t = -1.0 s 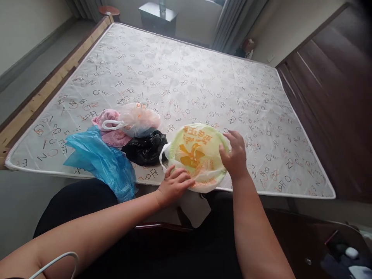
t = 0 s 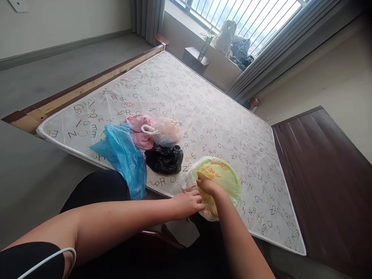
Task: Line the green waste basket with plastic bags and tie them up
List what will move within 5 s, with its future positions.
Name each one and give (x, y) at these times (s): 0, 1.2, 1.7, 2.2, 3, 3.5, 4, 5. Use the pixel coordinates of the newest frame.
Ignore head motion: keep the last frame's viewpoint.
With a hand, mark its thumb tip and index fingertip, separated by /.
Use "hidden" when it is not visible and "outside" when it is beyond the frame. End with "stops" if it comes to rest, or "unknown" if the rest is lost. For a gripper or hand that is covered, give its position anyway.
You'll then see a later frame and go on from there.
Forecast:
left hand: (200, 208)/(201, 209) (198, 211)/(209, 209) (186, 157)/(188, 158) (178, 179)/(181, 171) (176, 180)/(180, 169) (175, 180)/(178, 171) (176, 174)/(181, 166) (173, 174)/(176, 166)
right hand: (196, 182)/(195, 183) (231, 273)/(211, 249) (229, 267)/(212, 246) (233, 276)/(217, 249) (226, 268)/(212, 245) (224, 263)/(212, 241) (223, 260)/(211, 239) (223, 258)/(212, 239)

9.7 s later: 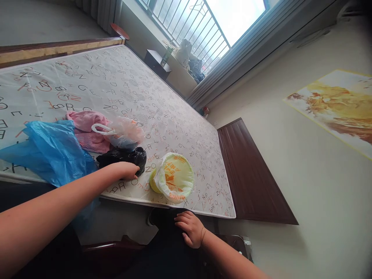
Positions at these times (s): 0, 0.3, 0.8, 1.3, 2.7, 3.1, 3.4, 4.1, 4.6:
right hand: (183, 238)/(175, 227) (183, 238)/(175, 227) (184, 235)/(176, 224) (184, 234)/(176, 224) (184, 234)/(176, 224) (184, 230)/(178, 222) stops

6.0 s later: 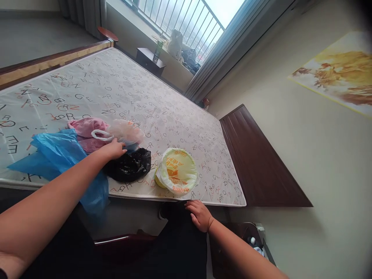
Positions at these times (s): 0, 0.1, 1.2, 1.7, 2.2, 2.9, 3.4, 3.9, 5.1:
white plastic bag with orange print: (177, 170) (177, 170) (177, 170) (177, 170) (180, 168) (180, 181) (175, 195) (181, 178) (191, 197)
black plastic bag: (129, 166) (129, 166) (182, 208) (265, 213) (273, 235) (273, 235) (261, 254) (258, 227) hidden
left hand: (126, 149)/(124, 145) (126, 152)/(123, 147) (146, 194)/(150, 188) (141, 192)/(139, 188) (165, 180)/(158, 170) (161, 178)/(158, 180) (173, 169)/(173, 159) (148, 151)/(139, 137) (201, 200)/(200, 198)
right hand: (191, 217)/(185, 211) (191, 216)/(185, 211) (166, 229)/(172, 202) (189, 180)/(189, 169) (202, 180)/(202, 175) (200, 185)/(197, 188) (183, 191)/(178, 182) (219, 178)/(215, 169) (204, 189)/(199, 189)

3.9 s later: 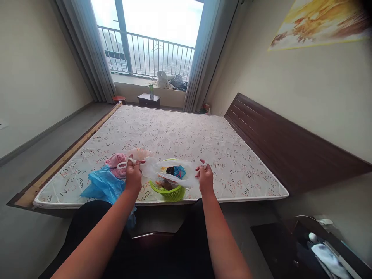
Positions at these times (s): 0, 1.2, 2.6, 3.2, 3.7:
white plastic bag with orange print: (170, 173) (180, 184) (176, 187) (179, 186) (176, 188)
left hand: (140, 159)/(135, 153) (181, 182)/(184, 182) (184, 191)/(182, 195) (181, 184)/(183, 186) (175, 187)/(177, 186)
right hand: (201, 165)/(201, 160) (185, 175)/(184, 176) (176, 185)/(174, 178) (187, 178)/(186, 177) (184, 184)/(183, 183)

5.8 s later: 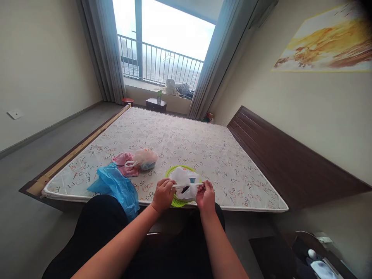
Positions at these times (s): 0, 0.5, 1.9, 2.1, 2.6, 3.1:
white plastic bag with orange print: (185, 184) (183, 181) (189, 183) (188, 183) (195, 179) (200, 180)
blue plastic bag: (117, 186) (117, 186) (117, 186) (117, 186) (120, 182) (133, 188)
left hand: (173, 185)/(176, 187) (160, 183)/(161, 185) (148, 200)/(148, 193) (144, 200)/(144, 191) (138, 198)/(137, 192) (145, 198)/(147, 197)
right hand: (206, 179)/(204, 184) (208, 182)/(207, 183) (198, 198)/(196, 195) (198, 198)/(196, 193) (201, 193)/(200, 192) (206, 191)/(205, 190)

